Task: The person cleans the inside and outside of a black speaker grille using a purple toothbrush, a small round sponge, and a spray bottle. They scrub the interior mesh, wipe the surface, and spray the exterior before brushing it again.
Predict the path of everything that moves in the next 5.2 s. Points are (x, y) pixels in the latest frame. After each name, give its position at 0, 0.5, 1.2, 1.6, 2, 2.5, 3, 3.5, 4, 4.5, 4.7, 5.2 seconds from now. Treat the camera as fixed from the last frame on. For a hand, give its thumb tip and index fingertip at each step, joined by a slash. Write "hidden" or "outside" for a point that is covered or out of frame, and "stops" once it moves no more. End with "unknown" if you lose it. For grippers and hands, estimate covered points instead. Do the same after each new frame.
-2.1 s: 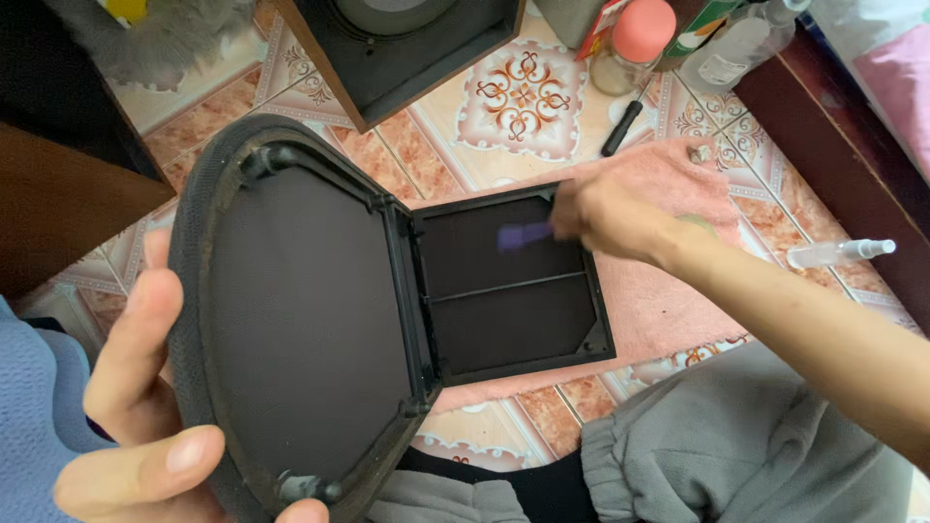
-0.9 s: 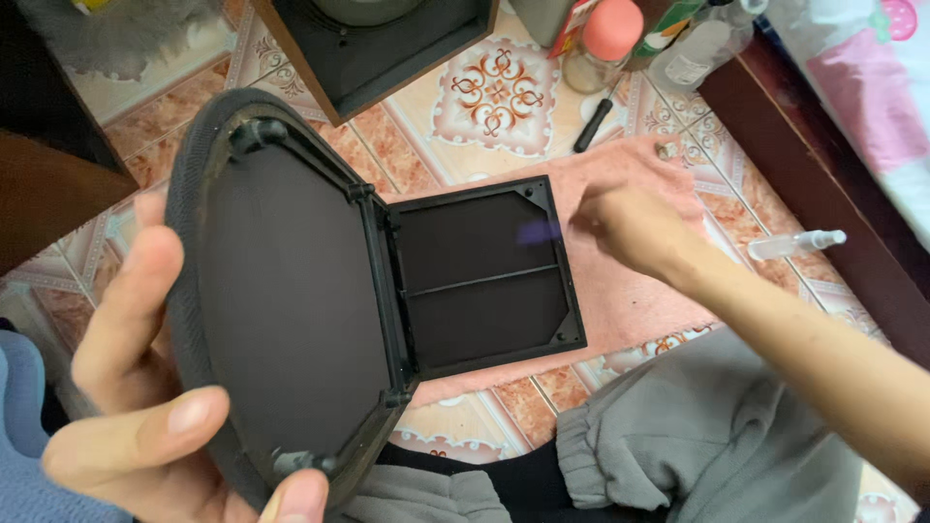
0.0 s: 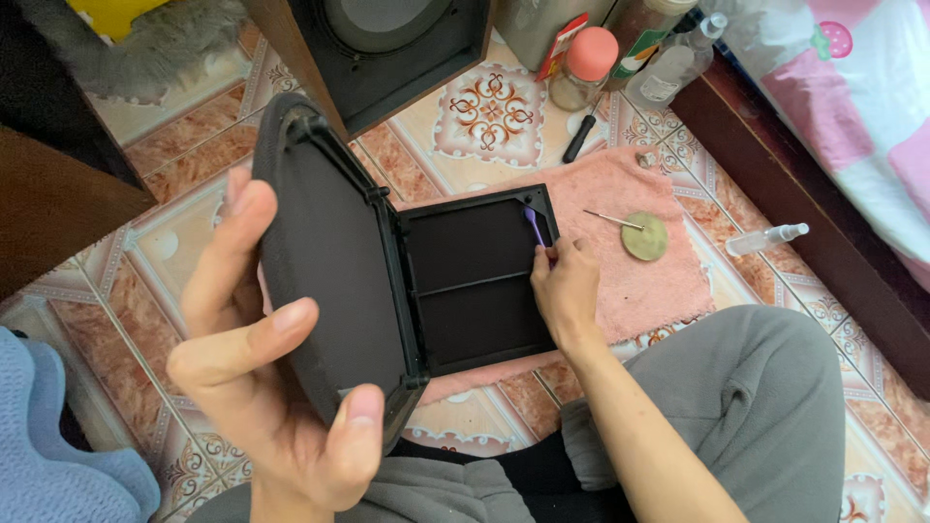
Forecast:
black hinged speaker grille: (384, 288) (388, 291) (387, 289) (397, 284) (376, 276) (379, 279) (365, 287) (359, 292) (383, 287) (396, 287) (396, 288) (390, 279)
purple toothbrush: (539, 235) (539, 250) (547, 279) (469, 292) (457, 315) (460, 328) (469, 348) (481, 322) (498, 302) (526, 292) (533, 282) (566, 265)
left hand: (361, 396)/(298, 332) (382, 385)/(335, 318) (375, 390)/(325, 324) (371, 391)/(313, 329) (354, 391)/(299, 330) (355, 391)/(299, 325) (343, 392)/(283, 330) (343, 388)/(288, 328) (355, 392)/(294, 331) (353, 394)/(288, 328) (359, 394)/(292, 329) (351, 386)/(281, 324)
right hand: (543, 256)/(549, 264) (549, 274)/(556, 290) (560, 302)/(570, 300) (486, 296)/(497, 295) (473, 320)/(481, 321) (482, 332)/(483, 334) (490, 350)/(490, 351) (512, 321)/(505, 328) (534, 305)/(523, 308) (545, 296)/(549, 295) (557, 279)/(554, 278) (599, 257)/(592, 260)

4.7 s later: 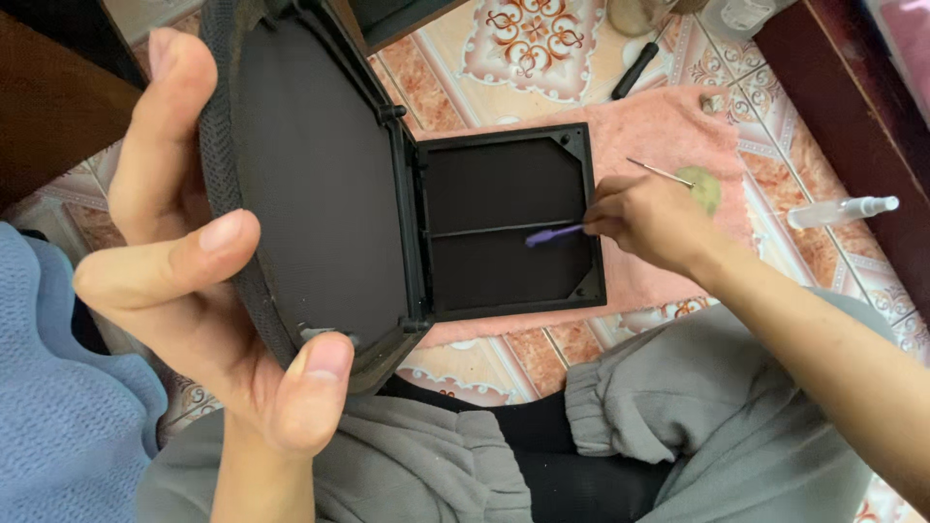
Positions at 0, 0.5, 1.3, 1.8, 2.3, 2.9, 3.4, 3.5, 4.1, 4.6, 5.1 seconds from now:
black hinged speaker grille: (378, 215) (368, 207) (363, 204) (363, 202) (360, 204) (367, 202) (358, 204) (354, 199) (367, 210) (381, 208) (384, 204)
purple toothbrush: (564, 231) (604, 216) (617, 249) (619, 229) (626, 174) (639, 157) (619, 240) (622, 228) (614, 219) (687, 154) (716, 130)
left hand: (322, 341)/(234, 254) (317, 330)/(225, 246) (345, 343)/(250, 242) (324, 332)/(223, 222) (350, 346)/(256, 229) (364, 332)/(285, 219) (363, 324)/(288, 211) (364, 333)/(286, 220) (364, 356)/(271, 255) (400, 347)/(310, 254) (628, 351)/(625, 331)
right hand: (592, 230)/(589, 229) (644, 210)/(635, 212) (650, 235)/(633, 240) (658, 203)/(631, 216) (655, 165)/(640, 164) (663, 156)/(661, 157) (652, 225)/(631, 230) (656, 212)/(635, 222) (633, 215)/(624, 221) (701, 167)/(702, 168) (664, 183)/(673, 183)

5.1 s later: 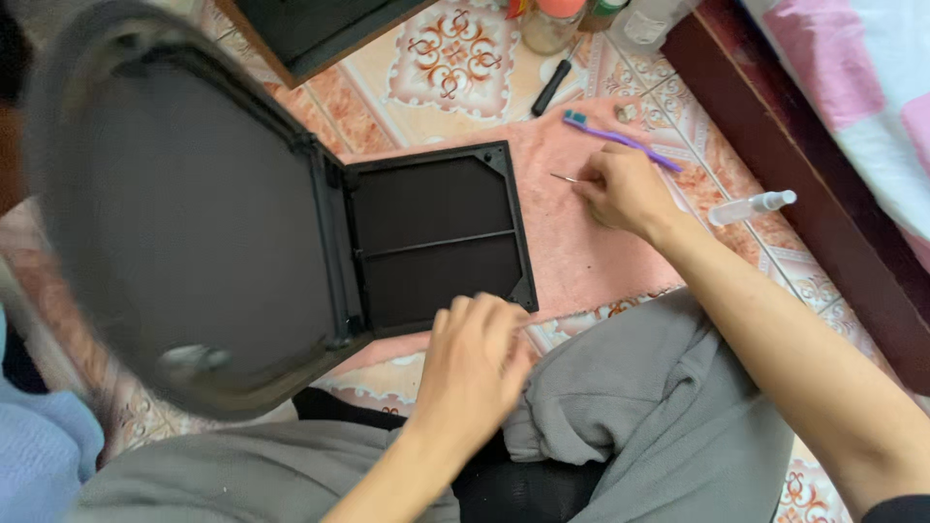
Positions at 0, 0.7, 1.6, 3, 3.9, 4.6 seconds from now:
thin metal pick: (570, 179) (528, 248) (534, 250) (531, 249) (535, 243) (535, 241)
left hand: (525, 352)/(521, 332) (510, 329)/(500, 302) (507, 329)/(500, 309) stops
right hand: (576, 193)/(585, 192) (536, 264)/(529, 258) (533, 271)/(529, 254) stops

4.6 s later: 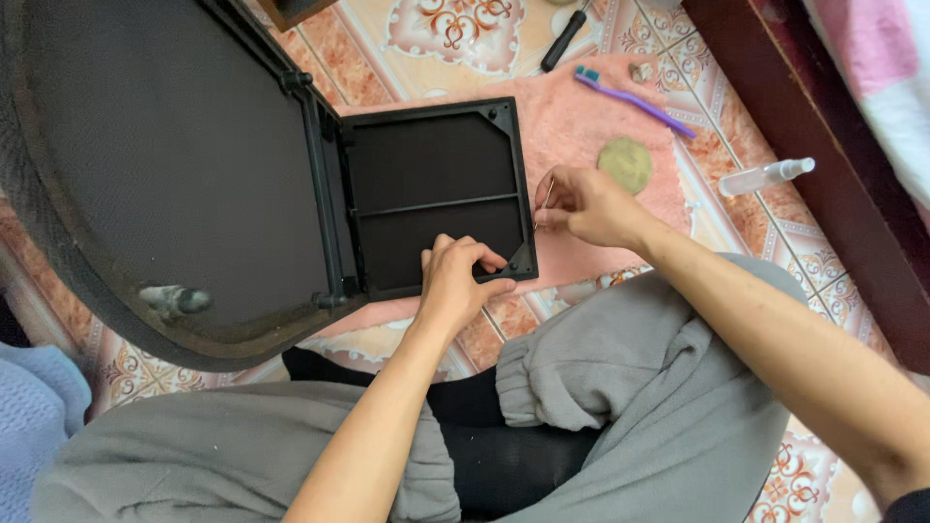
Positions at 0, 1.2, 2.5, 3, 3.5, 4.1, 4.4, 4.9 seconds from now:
black hinged speaker grille: (254, 182) (256, 183) (282, 177) (302, 182) (308, 179) (249, 235) (249, 235) (212, 259)
small round green sponge: (623, 166) (623, 166) (622, 164) (549, 268) (539, 270) (627, 197) (625, 203) (621, 212)
thin metal pick: (545, 200) (537, 208) (569, 187) stops
left hand: (511, 295)/(504, 273) (511, 296)/(504, 273) (498, 278)/(499, 266) (487, 283)/(494, 253) (488, 281)/(495, 250) (496, 432)/(519, 429) outside outside
right hand: (537, 233)/(534, 210) (531, 233)/(529, 213) (607, 160)/(618, 128) (543, 281)/(540, 248) (537, 268)/(545, 245) (613, 196)/(642, 169) (564, 199)/(570, 195) (503, 207)/(498, 203)

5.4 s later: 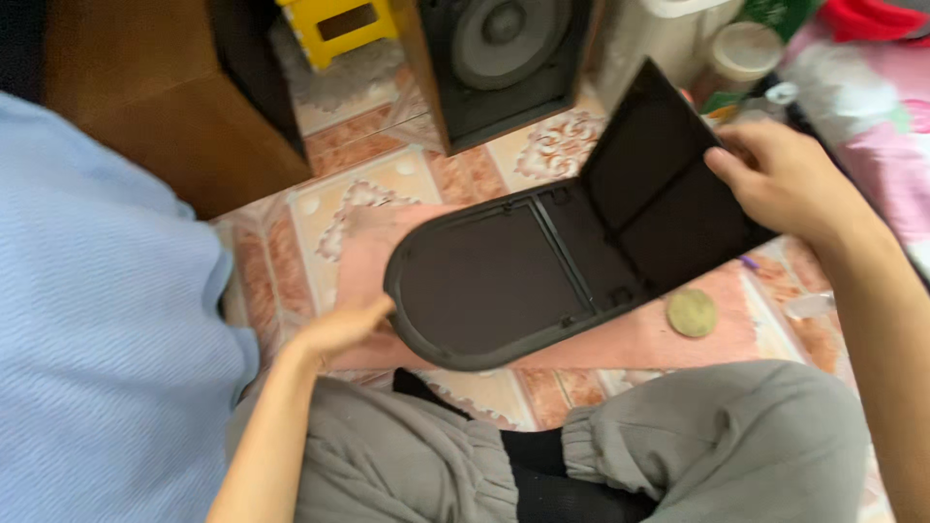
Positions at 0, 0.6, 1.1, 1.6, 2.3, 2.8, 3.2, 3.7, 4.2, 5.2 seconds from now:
black hinged speaker grille: (574, 247) (549, 204) (438, 221) (459, 248) (480, 268) stops
small clear spray bottle: (811, 305) (811, 305) (811, 305) (811, 305) (839, 269) (508, 242) (495, 232) (514, 293) (597, 296) (605, 246)
left hand: (397, 302)/(416, 315) (436, 330)/(433, 319) (417, 288)/(416, 277) (423, 315)/(425, 313) (431, 349)/(397, 322) (281, 222)/(293, 204) (291, 201)/(324, 195) (307, 207)/(326, 194) (335, 217)/(337, 196) (342, 217)/(336, 197)
right hand: (714, 165)/(706, 154) (608, 27)/(582, 19) (407, 113)/(342, 65) (863, 313)/outside (842, 276)/(878, 239) (500, 265)/(494, 219) (485, 257)/(479, 218) (507, 315)/(497, 276) (583, 322)/(580, 280) (590, 267)/(594, 228)

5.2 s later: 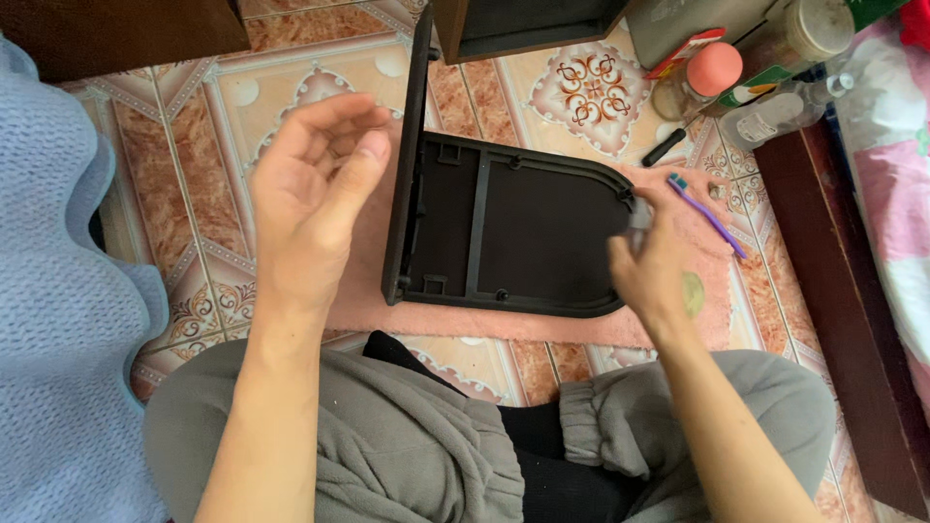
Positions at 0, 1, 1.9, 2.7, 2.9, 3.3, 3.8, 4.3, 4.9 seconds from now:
purple toothbrush: (706, 215) (706, 215) (564, 218) (536, 203) (536, 193) (515, 215) (539, 182) (532, 214) (539, 221)
small clear spray bottle: (639, 225) (786, 287) (780, 281) stops
left hand: (381, 150)/(368, 111) (537, 326)/(541, 301) (512, 368)/(497, 321) (515, 387)/(492, 344) (516, 388)/(494, 343) (515, 392)/(493, 347) (515, 392)/(492, 350) (505, 398)/(487, 353) (501, 399)/(481, 351)
right hand: (622, 247)/(636, 202) (802, 254)/(830, 255) (583, 224)/(580, 221) (550, 202)/(545, 202) (552, 202)/(546, 204) (535, 218)/(530, 218) (550, 193)/(549, 192) (551, 217)/(544, 217) (556, 241)/(549, 243)

